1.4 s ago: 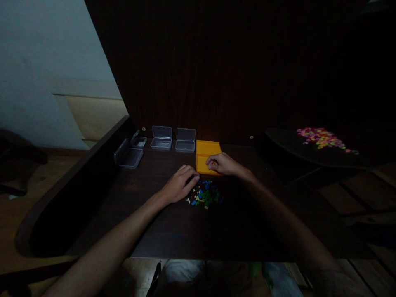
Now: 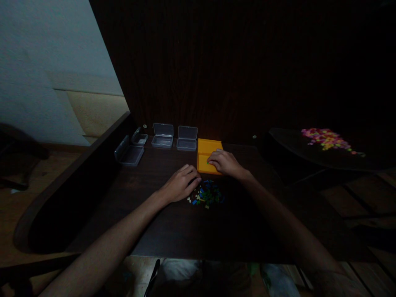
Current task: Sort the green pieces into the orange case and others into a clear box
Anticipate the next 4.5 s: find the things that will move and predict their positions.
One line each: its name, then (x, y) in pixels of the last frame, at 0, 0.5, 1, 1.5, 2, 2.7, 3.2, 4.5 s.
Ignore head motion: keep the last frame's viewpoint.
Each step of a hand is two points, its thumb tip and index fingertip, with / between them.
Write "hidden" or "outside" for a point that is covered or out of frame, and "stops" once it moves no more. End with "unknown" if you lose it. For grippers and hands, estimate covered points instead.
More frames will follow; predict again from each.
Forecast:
small green brick: hidden hidden (210, 164) (211, 165) (212, 167) (218, 163) (218, 162) hidden
right hand: (210, 161)/(208, 164) (210, 162)/(207, 163) (212, 160)/(212, 161) (219, 163)/(210, 166) (221, 164)/(211, 167) (225, 160)/(219, 160) (221, 161)/(221, 163) (215, 167)/(214, 168)

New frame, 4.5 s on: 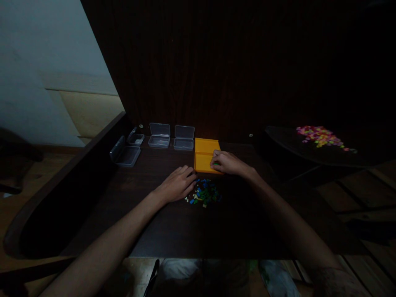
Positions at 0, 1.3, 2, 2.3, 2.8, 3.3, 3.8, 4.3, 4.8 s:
left hand: (196, 183)/(197, 181) (202, 193)/(205, 191) (202, 196)/(208, 192) (201, 196)/(205, 193) (198, 192)/(202, 190) (201, 192)/(202, 193) (201, 193)/(203, 193) (202, 192)/(203, 193) (203, 188)/(203, 190)
right hand: (212, 166)/(211, 167) (220, 189)/(214, 189) (209, 199)/(207, 197) (216, 196)/(214, 194) (217, 195)/(213, 194) (209, 193)/(206, 193) (207, 195)/(203, 192) (207, 194)/(202, 191) (208, 191)/(205, 189)

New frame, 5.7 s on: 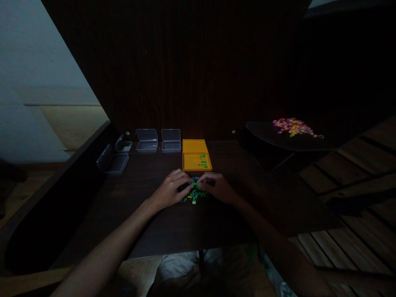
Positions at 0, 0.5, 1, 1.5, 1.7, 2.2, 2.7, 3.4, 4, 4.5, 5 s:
long green brick: (195, 185) (194, 180) (200, 159) (198, 162) stops
small green brick: hidden hidden hidden hidden hidden hidden hidden hidden (195, 188) (196, 186) (204, 165)
left hand: (192, 186)/(195, 185) (192, 183)/(192, 182) (188, 182)/(190, 181) (188, 183)/(190, 182) (187, 184)/(190, 183) (193, 195)/(195, 192) (192, 198)/(195, 196) (193, 194)/(196, 193) (195, 187)/(194, 192) (193, 183)/(193, 189) (191, 181)/(193, 183)
right hand: (198, 185)/(198, 186) (198, 181)/(195, 179) (201, 160)/(200, 160) (204, 161)/(198, 160) (204, 163)/(197, 162) (203, 180)/(199, 180) (206, 197)/(203, 195) (204, 193)/(202, 191) (196, 192)/(195, 187) (198, 189)/(196, 187) (204, 167)/(205, 168)

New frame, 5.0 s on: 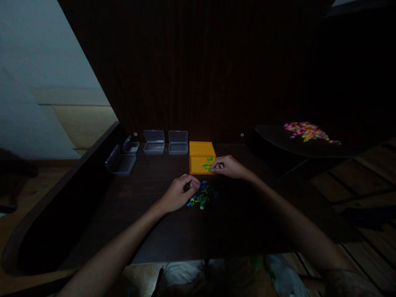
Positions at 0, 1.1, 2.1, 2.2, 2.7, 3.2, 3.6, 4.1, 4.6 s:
left hand: (199, 185)/(200, 187) (198, 185)/(199, 189) (197, 187)/(198, 192) (197, 187)/(198, 191) (196, 189)/(198, 193) stops
right hand: (211, 171)/(212, 171) (219, 174)/(208, 174) (215, 160)/(211, 160) (215, 160)/(212, 161) (215, 159)/(213, 160) (214, 158)/(214, 160) (207, 164)/(208, 166) (208, 171)/(206, 172) (216, 160)/(209, 160)

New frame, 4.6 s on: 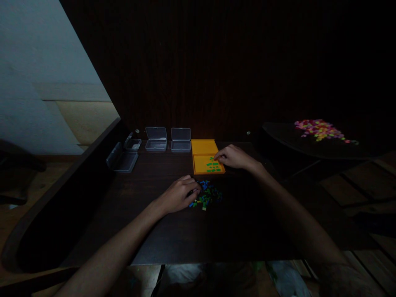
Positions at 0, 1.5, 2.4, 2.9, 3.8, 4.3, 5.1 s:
left hand: (198, 191)/(199, 196) (198, 192)/(200, 194) (199, 192)/(200, 194) (198, 192)/(200, 194) (197, 189)/(200, 190) (199, 206)/(203, 205) (199, 207)/(202, 208)
right hand: (220, 159)/(213, 159) (217, 160)/(212, 159) (219, 159)/(212, 158) (221, 158)/(214, 156) (220, 159)/(214, 158) (212, 200)/(208, 201) (209, 210)/(206, 209)

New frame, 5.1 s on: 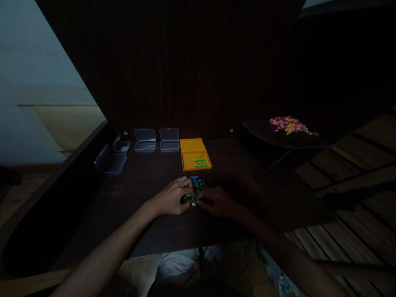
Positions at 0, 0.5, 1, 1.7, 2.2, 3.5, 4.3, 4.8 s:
left hand: (189, 201)/(192, 202) (191, 201)/(191, 202) (192, 203)/(194, 202) (192, 202)/(194, 202) (193, 195)/(194, 196) (190, 193)/(192, 193) (189, 192)/(192, 192) (190, 187)/(191, 188)
right hand: (199, 203)/(196, 202) (197, 206)/(195, 205) (197, 205)/(195, 203) (202, 195)/(200, 196) (206, 163)/(205, 157) (201, 164)/(201, 157) stops

